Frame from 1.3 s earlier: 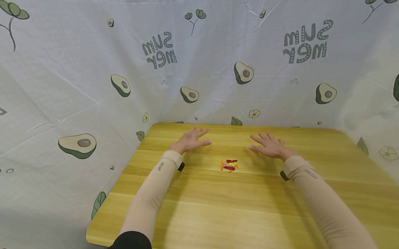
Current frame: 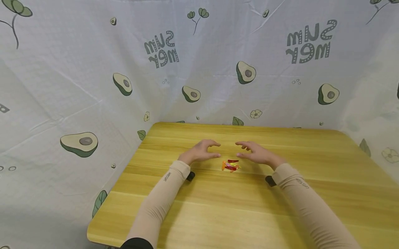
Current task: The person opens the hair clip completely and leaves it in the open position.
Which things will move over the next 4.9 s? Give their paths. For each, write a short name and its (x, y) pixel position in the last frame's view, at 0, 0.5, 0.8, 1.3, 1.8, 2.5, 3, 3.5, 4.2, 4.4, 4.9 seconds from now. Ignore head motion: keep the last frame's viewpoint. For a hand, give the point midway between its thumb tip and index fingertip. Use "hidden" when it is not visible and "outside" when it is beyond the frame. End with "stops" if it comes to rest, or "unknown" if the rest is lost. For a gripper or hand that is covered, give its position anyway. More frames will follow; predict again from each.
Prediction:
left hand: (228, 151) (232, 157) (234, 160) (236, 165) (235, 168) (236, 171) (236, 170) (237, 168) (237, 164) stops
right hand: (244, 151) (242, 159) (241, 162) (241, 166) (242, 169) (244, 171) (243, 171) (243, 169) (241, 164) stops

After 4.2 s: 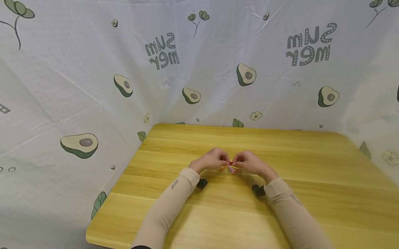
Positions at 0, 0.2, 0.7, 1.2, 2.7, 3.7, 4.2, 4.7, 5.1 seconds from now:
dark red hair clip: (231, 163) (231, 163) (231, 163) (231, 163) (230, 171) (229, 177) (228, 179) stops
left hand: (237, 165) (237, 165) (236, 165) (236, 165) (235, 175) (234, 181) (233, 183) stops
right hand: (241, 166) (242, 165) (242, 165) (241, 166) (241, 173) (242, 179) (242, 180) stops

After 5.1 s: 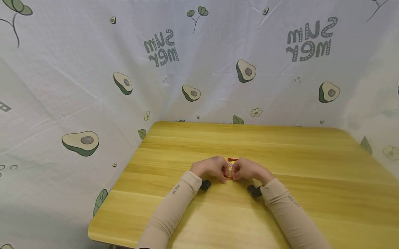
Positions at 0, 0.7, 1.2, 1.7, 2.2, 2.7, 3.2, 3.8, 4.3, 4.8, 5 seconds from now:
left hand: (233, 182) (233, 181) (236, 178) (239, 169) stops
right hand: (242, 179) (242, 179) (245, 174) (248, 165) (250, 166) stops

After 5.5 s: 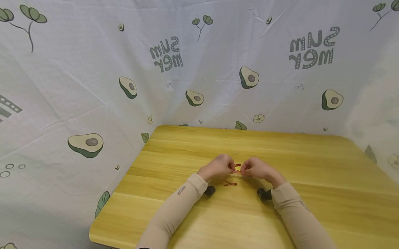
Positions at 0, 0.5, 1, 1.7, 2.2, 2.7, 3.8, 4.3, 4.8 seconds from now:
peach hair clip: (238, 172) (237, 173) (235, 171) (234, 170) (234, 173) (233, 178) (232, 186) (232, 188) (232, 190)
left hand: (241, 173) (241, 174) (239, 175) (238, 174) (238, 177) (237, 182) (235, 189) (234, 192) (233, 193)
right hand: (251, 175) (250, 176) (247, 176) (245, 176) (245, 177) (246, 182) (245, 189) stops

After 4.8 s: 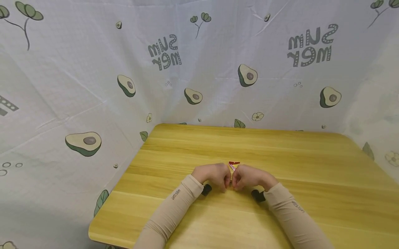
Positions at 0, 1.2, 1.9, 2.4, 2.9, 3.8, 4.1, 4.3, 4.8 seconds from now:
left hand: (232, 191) (234, 188) (232, 170) (229, 171) (227, 171) stops

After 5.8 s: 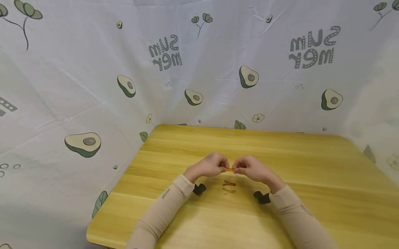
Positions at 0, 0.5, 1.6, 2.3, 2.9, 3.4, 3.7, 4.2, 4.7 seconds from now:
orange hair clip: (231, 169) (229, 171) (230, 175) (231, 183) (231, 189) (231, 193) (232, 195) (231, 197) (231, 199)
left hand: (234, 170) (234, 173) (235, 176) (235, 187) (234, 192) (234, 196) (234, 198) (235, 201) (234, 202)
right hand: (241, 172) (240, 173) (242, 177) (243, 185) (243, 190) (243, 195) (243, 197) (244, 199) (244, 201)

